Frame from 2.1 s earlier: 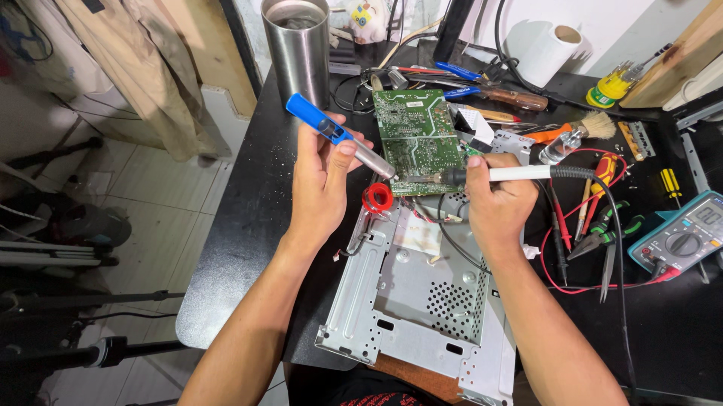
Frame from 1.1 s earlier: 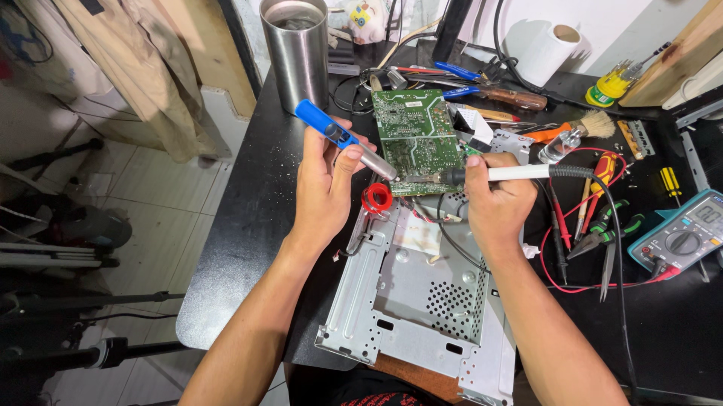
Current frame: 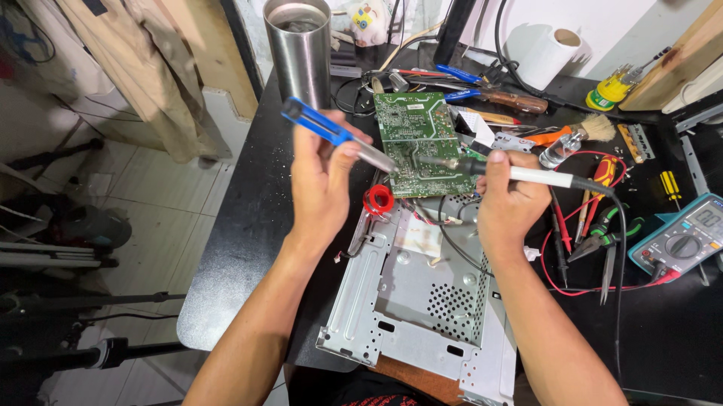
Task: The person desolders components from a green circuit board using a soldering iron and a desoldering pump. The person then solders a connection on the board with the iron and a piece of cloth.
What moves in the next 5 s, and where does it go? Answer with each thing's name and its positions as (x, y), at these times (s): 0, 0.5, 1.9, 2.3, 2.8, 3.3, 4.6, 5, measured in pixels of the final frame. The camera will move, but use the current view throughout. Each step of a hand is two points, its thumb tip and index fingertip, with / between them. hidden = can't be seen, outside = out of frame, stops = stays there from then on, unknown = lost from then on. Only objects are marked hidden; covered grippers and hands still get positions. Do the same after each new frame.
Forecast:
blue and silver desoldering pump: (342, 136) (269, 129) (265, 134) (277, 119) (281, 120) (288, 130) (272, 130) (312, 143)
left hand: (351, 141)/(339, 116) (221, 117)/(270, 115) (255, 129)/(265, 125) (273, 114)/(273, 89) (278, 117)/(285, 89) (277, 117)/(298, 113) (257, 120)/(282, 129) (305, 128)/(321, 149)

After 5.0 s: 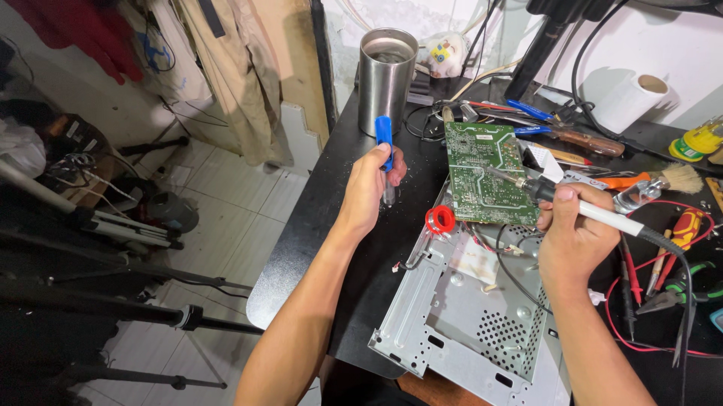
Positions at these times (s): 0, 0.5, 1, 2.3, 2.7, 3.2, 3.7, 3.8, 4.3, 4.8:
left hand: (383, 146)/(394, 167) (369, 143)/(386, 160) (386, 155)/(394, 171) (385, 152)/(396, 171) (397, 150)/(405, 175) (385, 156)/(396, 171) (392, 154)/(404, 172) (392, 156)/(403, 172) (370, 144)/(384, 143) (387, 144)/(389, 124)
right hand: (565, 189)/(565, 192) (567, 189)/(567, 193) (566, 188)/(564, 195) (568, 191)/(567, 197) (566, 191)/(567, 195) (568, 193)/(567, 198) (567, 191)/(567, 195) (567, 191)/(567, 195) (567, 193)/(567, 196) (560, 193)/(553, 205)

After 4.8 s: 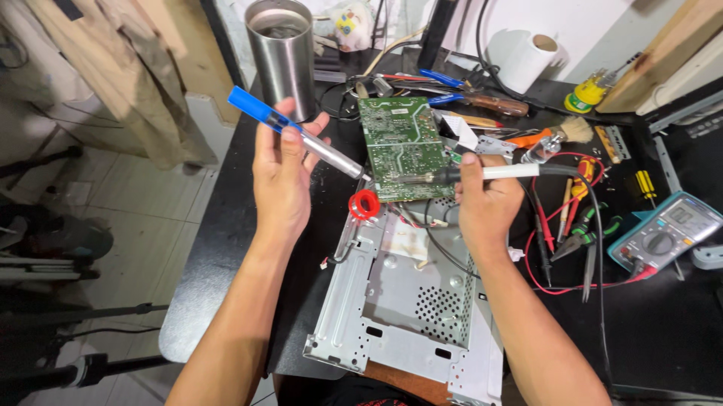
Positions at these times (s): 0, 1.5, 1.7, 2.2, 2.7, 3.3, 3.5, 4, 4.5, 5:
blue and silver desoldering pump: (298, 132) (319, 141) (323, 143) (332, 148) (337, 150) (341, 154) (328, 147) (265, 142) (259, 141) (270, 149)
left hand: (289, 129)/(290, 106) (317, 139)/(320, 124) (322, 141)/(324, 127) (337, 150)/(337, 136) (342, 151)/(340, 138) (349, 151)/(347, 143) (333, 145)/(328, 130) (225, 133)/(275, 134) (257, 132)/(279, 142) (264, 131)/(283, 141)
right hand: (470, 156)/(466, 168) (463, 158)/(459, 168) (463, 158)/(459, 168) (463, 158)/(461, 169) (463, 159)/(460, 170) (465, 159)/(462, 168) (478, 155)/(474, 164) (477, 156)/(477, 163) (463, 157)/(468, 146) (460, 157)/(469, 137)

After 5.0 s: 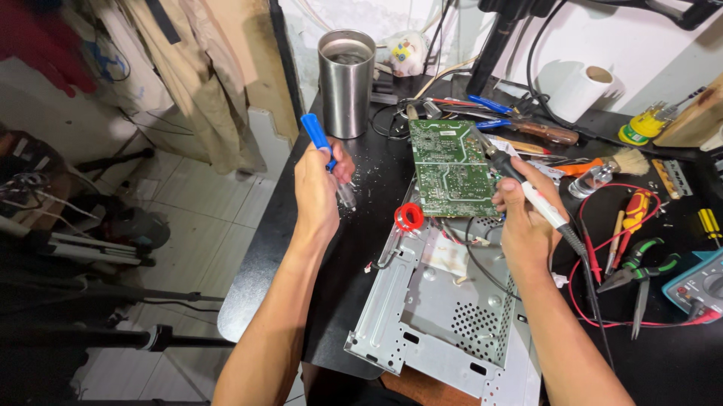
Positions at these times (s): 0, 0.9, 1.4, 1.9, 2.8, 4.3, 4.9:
blue and silver desoldering pump: (329, 161) (384, 198) (392, 199) stops
white-handled soldering iron: (524, 187) (488, 196) (491, 195) (522, 185) (511, 194) (537, 200) (608, 188)
green circuit board: (452, 168) (452, 168) (452, 161) (466, 141) (461, 145) (484, 123) (497, 116)
left hand: (324, 146)/(339, 156) (390, 195)/(372, 171) (408, 182)/(407, 176) (451, 168)/(443, 148) (438, 173)/(432, 155) (431, 174)/(437, 153) (439, 184)/(443, 161)
right hand: (506, 181)/(516, 163) (473, 219)/(475, 190) (469, 221)/(475, 186) (498, 186)/(505, 171) (490, 198)/(497, 179) (505, 205)/(511, 194) (590, 182)/(597, 163)

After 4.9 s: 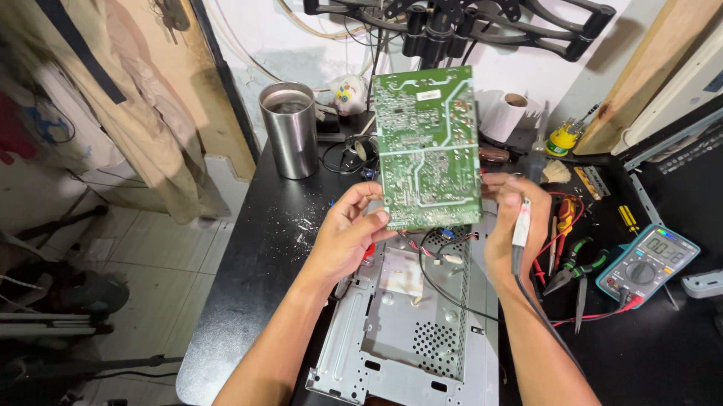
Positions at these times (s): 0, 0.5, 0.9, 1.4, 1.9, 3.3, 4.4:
white-handled soldering iron: (525, 203) (530, 195) (532, 196) (535, 197) (535, 198) (541, 201) (534, 203)
green circuit board: (428, 149) (459, 162) (455, 164) (456, 163) (455, 165) (468, 163) (464, 162)
left hand: (385, 215)/(386, 193) (404, 228)/(407, 204) (406, 227)/(410, 208) (404, 228)/(409, 208) (406, 228)/(410, 209) (416, 237)/(423, 210) (405, 220)/(421, 213)
right hand: (509, 200)/(514, 182) (498, 190)/(517, 177) (499, 190)/(519, 180) (501, 190)/(522, 181) (500, 190)/(522, 181) (510, 192)/(532, 184) (503, 194)/(524, 187)

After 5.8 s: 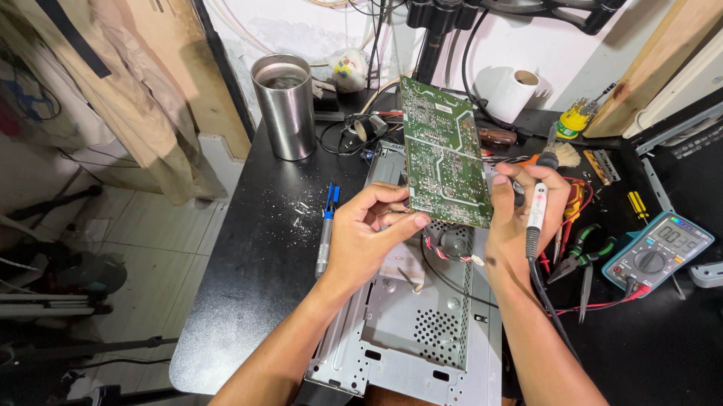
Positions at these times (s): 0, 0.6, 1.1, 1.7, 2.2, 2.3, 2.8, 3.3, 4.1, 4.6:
white-handled soldering iron: (541, 186) (504, 185) (510, 183) (524, 194) (520, 215) (521, 215) (524, 208) (473, 224) (493, 226) (484, 218)
green circuit board: (445, 153) (439, 164) (446, 191) (450, 203) (456, 202) (457, 202) (457, 203) (452, 201) (452, 197) (447, 196)
left hand: (419, 219)/(411, 196) (395, 195)/(398, 179) (400, 202)/(410, 188) (403, 202)/(413, 190) (402, 200)/(415, 188) (403, 200)/(416, 188) (402, 202)/(415, 190) (399, 189)/(412, 193) (403, 193)/(415, 179) (397, 193)/(404, 178)
right hand: (499, 179)/(532, 173) (479, 179)/(493, 172) (489, 180)/(491, 171) (509, 189)/(506, 168) (509, 203)/(501, 202) (508, 203)/(498, 204) (516, 197)/(508, 189) (441, 238)/(451, 213) (453, 220)/(475, 208) (468, 218)/(466, 187)

